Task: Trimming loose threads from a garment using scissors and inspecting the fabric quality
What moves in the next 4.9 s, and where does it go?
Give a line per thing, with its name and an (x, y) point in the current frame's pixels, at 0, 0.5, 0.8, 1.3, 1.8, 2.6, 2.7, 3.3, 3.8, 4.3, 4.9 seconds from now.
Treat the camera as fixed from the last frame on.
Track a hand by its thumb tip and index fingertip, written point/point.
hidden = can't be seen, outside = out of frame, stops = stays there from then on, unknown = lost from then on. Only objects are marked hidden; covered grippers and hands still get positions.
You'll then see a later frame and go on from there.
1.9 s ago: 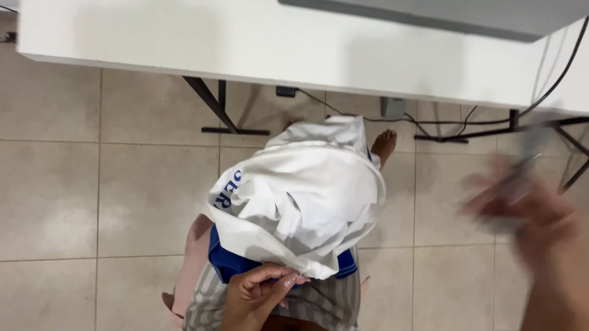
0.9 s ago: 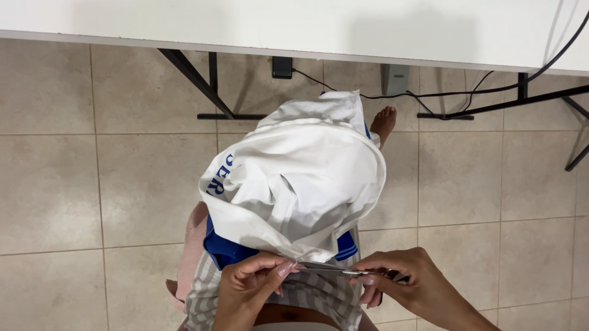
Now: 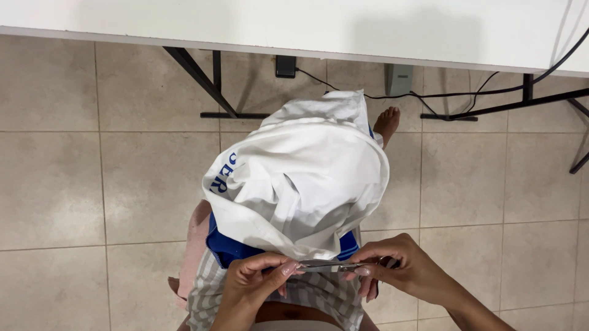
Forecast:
metal scissors: (341, 267) (393, 323) outside outside outside stops
left hand: (293, 264)/(302, 262) (291, 263)/(298, 261) (287, 253)/(289, 253) (288, 257)/(295, 258) (285, 268)/(288, 269) (278, 282)/(274, 271) (278, 280)/(273, 270) (262, 277)/(265, 277) (293, 292)/(285, 299) (279, 276)/(282, 266) (290, 298)/(296, 290)
right hand: (356, 269)/(344, 269) (386, 308)/(380, 314) outside outside (310, 289)/(303, 267) (302, 294)/(300, 289) (309, 292)/(305, 287) (320, 275)/(316, 275) (324, 276)/(322, 284) (320, 284)/(315, 290) (308, 298)/(310, 296)

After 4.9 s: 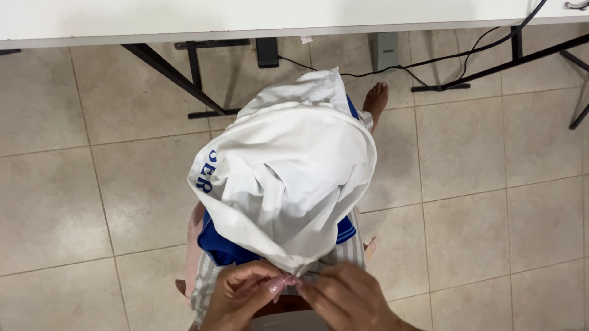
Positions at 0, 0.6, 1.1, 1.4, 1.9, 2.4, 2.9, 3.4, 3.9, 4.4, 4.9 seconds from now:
left hand: (285, 285)/(290, 277) (295, 282)/(293, 276) (285, 279)/(287, 274) (283, 276)/(286, 272) (280, 270)/(280, 266) (273, 265)/(283, 266) (281, 268)/(285, 274) (281, 280)/(284, 277) (259, 277)/(262, 283) (281, 276)/(285, 285) (283, 282)/(280, 278)
right hand: (303, 283)/(303, 281) (302, 260)/(302, 257) (292, 269)/(286, 262) (287, 264)/(293, 267) (284, 259)/(287, 260) (274, 271)/(275, 273) (302, 273)/(302, 271) (292, 278)/(290, 264) (334, 250)/(328, 250) (325, 256)/(318, 268) (301, 269)/(296, 275)

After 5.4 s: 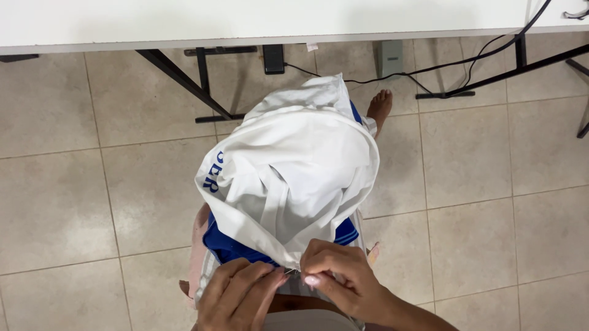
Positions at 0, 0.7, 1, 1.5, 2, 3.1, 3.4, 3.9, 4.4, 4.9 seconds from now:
left hand: (284, 277)/(281, 272) (286, 278)/(293, 271) (288, 274)/(294, 271) (291, 281)/(291, 276) (272, 270)/(278, 266) (272, 264)/(278, 265) (272, 263)/(281, 264) (279, 267)/(279, 277) (280, 272)/(284, 280) (281, 276)/(284, 279)
right hand: (307, 276)/(305, 280) (311, 279)/(307, 287) (286, 312)/(297, 311) (294, 296)/(291, 298) (284, 263)/(278, 256) (279, 263)/(280, 254) (278, 264)/(273, 260) (277, 277)/(278, 279) (326, 263)/(330, 271) (299, 269)/(295, 267)

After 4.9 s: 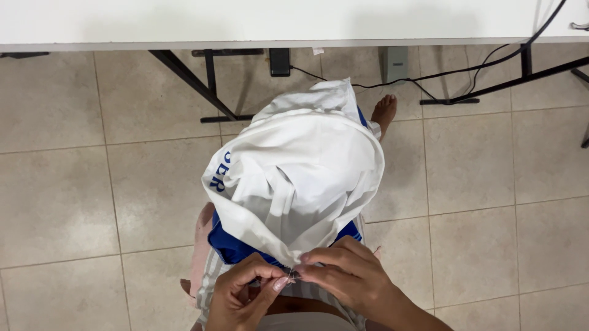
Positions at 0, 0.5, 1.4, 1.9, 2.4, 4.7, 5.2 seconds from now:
white and blue shirt: (294, 177) (294, 177) (308, 172) (295, 176) (290, 178) (306, 169) (306, 169)
metal scissors: (580, 25) (580, 25) (580, 25) outside (583, 25) hidden outside
left hand: (285, 278)/(288, 282) (277, 280)/(278, 281) (279, 265)/(259, 277) (263, 265)/(237, 203) (303, 268)/(273, 257) (178, 147)/(172, 146) outside
right hand: (304, 271)/(300, 269) (330, 250)/(329, 257) (305, 283)/(276, 275) outside outside unknown

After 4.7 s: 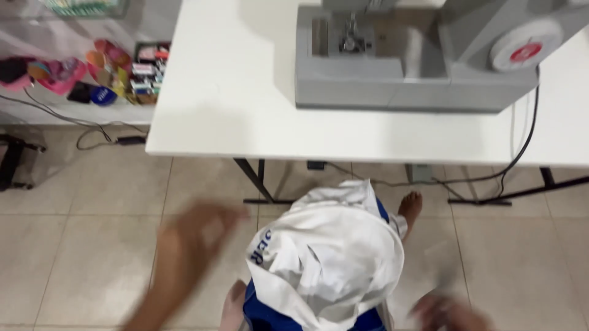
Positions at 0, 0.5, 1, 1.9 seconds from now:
white and blue shirt: (326, 262) (326, 262) (326, 262) (355, 269)
metal scissors: hidden outside (579, 146) (579, 146)
left hand: (243, 222)/(238, 221) (191, 91)/(212, 63) (301, 305)/(312, 282) outside/(337, 325)

